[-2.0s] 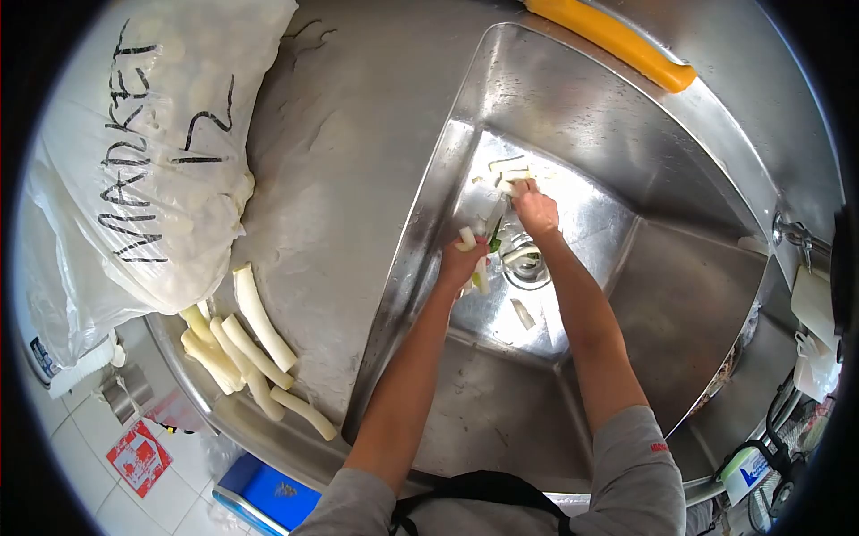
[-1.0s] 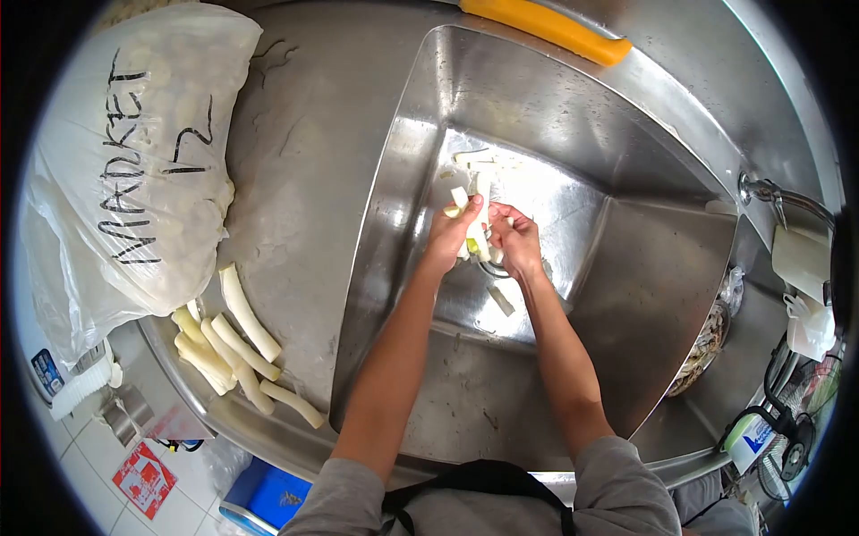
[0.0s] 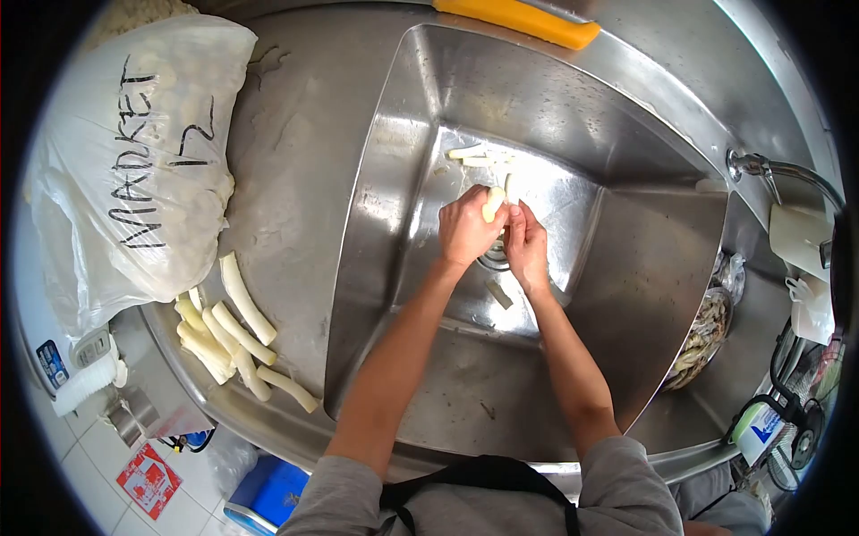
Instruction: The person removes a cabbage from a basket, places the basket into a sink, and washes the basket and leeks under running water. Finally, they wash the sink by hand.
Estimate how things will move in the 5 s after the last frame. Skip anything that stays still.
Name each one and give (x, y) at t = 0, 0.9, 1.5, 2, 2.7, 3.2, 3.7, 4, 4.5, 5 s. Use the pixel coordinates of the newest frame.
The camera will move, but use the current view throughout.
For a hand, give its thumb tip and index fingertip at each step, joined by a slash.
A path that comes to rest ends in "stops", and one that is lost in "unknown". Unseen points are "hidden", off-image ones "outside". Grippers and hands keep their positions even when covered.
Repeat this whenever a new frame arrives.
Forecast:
bunch of cut white leek stalks: (493, 212) (468, 241) (468, 240) (453, 248) (452, 236) (440, 237) (449, 242) (497, 232) (555, 251) (602, 265)
short white leek piece: (511, 190) (484, 215) (478, 217) (466, 234) hidden hidden hidden hidden hidden hidden
pair of white leek pieces: (471, 157) (471, 157) (471, 157) (471, 157) (471, 157) (479, 192) (501, 206) (533, 209) (600, 225) hidden
left hand: (500, 198)/(490, 197) (485, 219)/(485, 223) (486, 222)/(484, 217) (473, 243)/(468, 237) (465, 237)/(453, 231) (452, 229)/(445, 221) (459, 228)/(461, 222) (514, 218)/(504, 207) (570, 229)/(570, 231) (625, 246)/(618, 212)
right hand: (515, 205)/(503, 201) (492, 224)/(490, 225) (490, 223)/(490, 222) (482, 206)/(481, 193) (470, 191)/(466, 184) (460, 200)/(464, 187) (487, 181)/(485, 192) (520, 186)/(518, 203) (593, 194)/(584, 223) (798, 209)/(794, 213)

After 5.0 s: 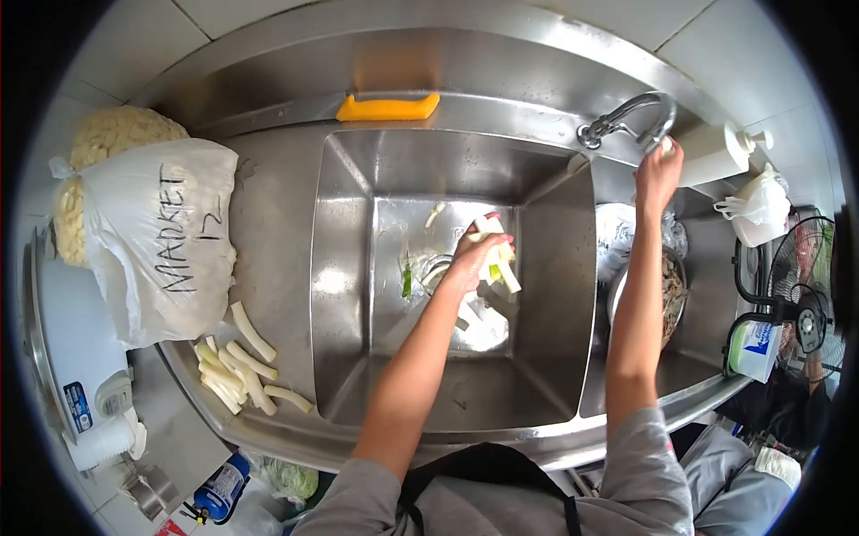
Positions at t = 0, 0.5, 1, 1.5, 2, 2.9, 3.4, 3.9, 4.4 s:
bunch of cut white leek stalks: (497, 255) (558, 217) (525, 263) (515, 254) (515, 258) (482, 271) (390, 279) (382, 287) (475, 268)
left hand: (505, 234)/(499, 214) (553, 187)/(542, 168) (524, 222)/(518, 222) (506, 220)/(504, 216) (514, 223)/(522, 218) (482, 246)/(498, 246) (393, 272)/(412, 270) (386, 277)/(402, 277) (482, 245)/(490, 245)
right hand: (647, 134)/(654, 140) (587, 156)/(575, 161) (530, 198)/(537, 221) (518, 206)/(519, 195) (533, 192)/(525, 200) (503, 232)/(494, 221) (473, 258)/(479, 247) (446, 251)/(450, 252) (501, 244)/(497, 243)

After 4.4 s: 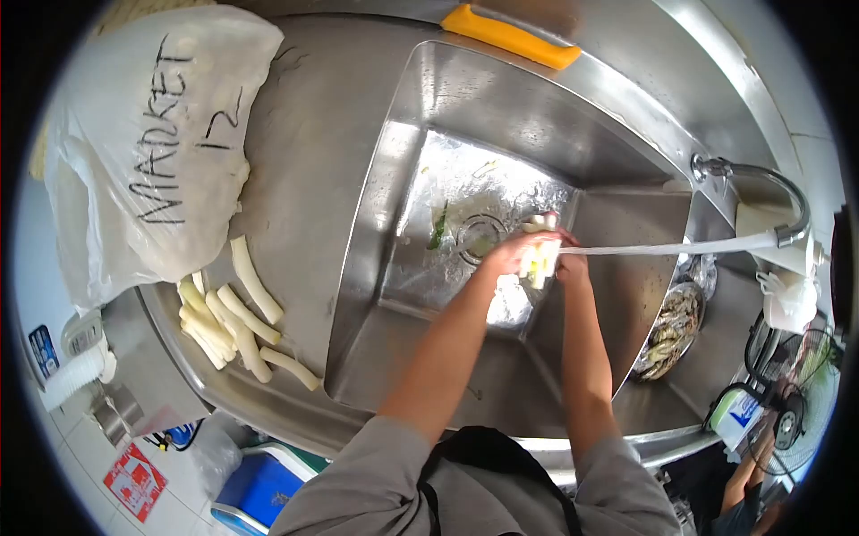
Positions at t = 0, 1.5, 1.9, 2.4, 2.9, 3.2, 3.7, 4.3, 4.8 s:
bunch of cut white leek stalks: (540, 255) (451, 260) (488, 269) (608, 241) (332, 280) (229, 297) (221, 311) stops
curved chrome faucet: (776, 178) (776, 178) (776, 178) (776, 178) (776, 178) (776, 178) (776, 178) (745, 154) (752, 186)
left hand: (551, 229)/(556, 231) (448, 237)/(464, 224) (500, 250)/(515, 251) (632, 239)/(617, 227) (261, 340)/(265, 280) (192, 328)/(178, 306) (383, 345)/(393, 295) (632, 244)/(635, 234) (482, 249)/(475, 241)
right hand: (559, 228)/(554, 225) (555, 226)/(553, 219) (602, 235)/(591, 236) (630, 236)/(617, 222) (318, 300)/(328, 243) (235, 314)/(232, 273) (659, 225)/(648, 212) (739, 196)/(729, 185) (594, 198)/(606, 183)

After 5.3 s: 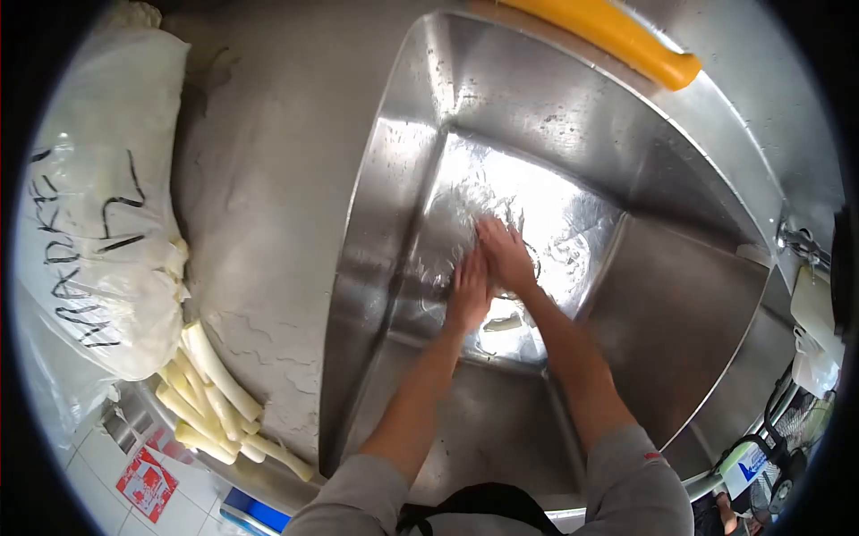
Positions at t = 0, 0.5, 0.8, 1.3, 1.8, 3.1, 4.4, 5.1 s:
green and white leek scraps: (499, 319) (507, 332) (502, 367) stops
left hand: (494, 277)/(485, 247) (466, 291)/(454, 270) (480, 311)/(481, 302) (467, 337)/(451, 319) (439, 264)/(426, 243) (463, 182)/(463, 168) (433, 309)/(436, 299) (450, 304)/(445, 281)
right hand: (490, 244)/(482, 219) (505, 287)/(503, 283) (536, 300)/(540, 294) (498, 229)/(496, 219) (454, 207)/(453, 174) (472, 143)/(461, 117) (508, 277)/(510, 271) (548, 258)/(546, 247)

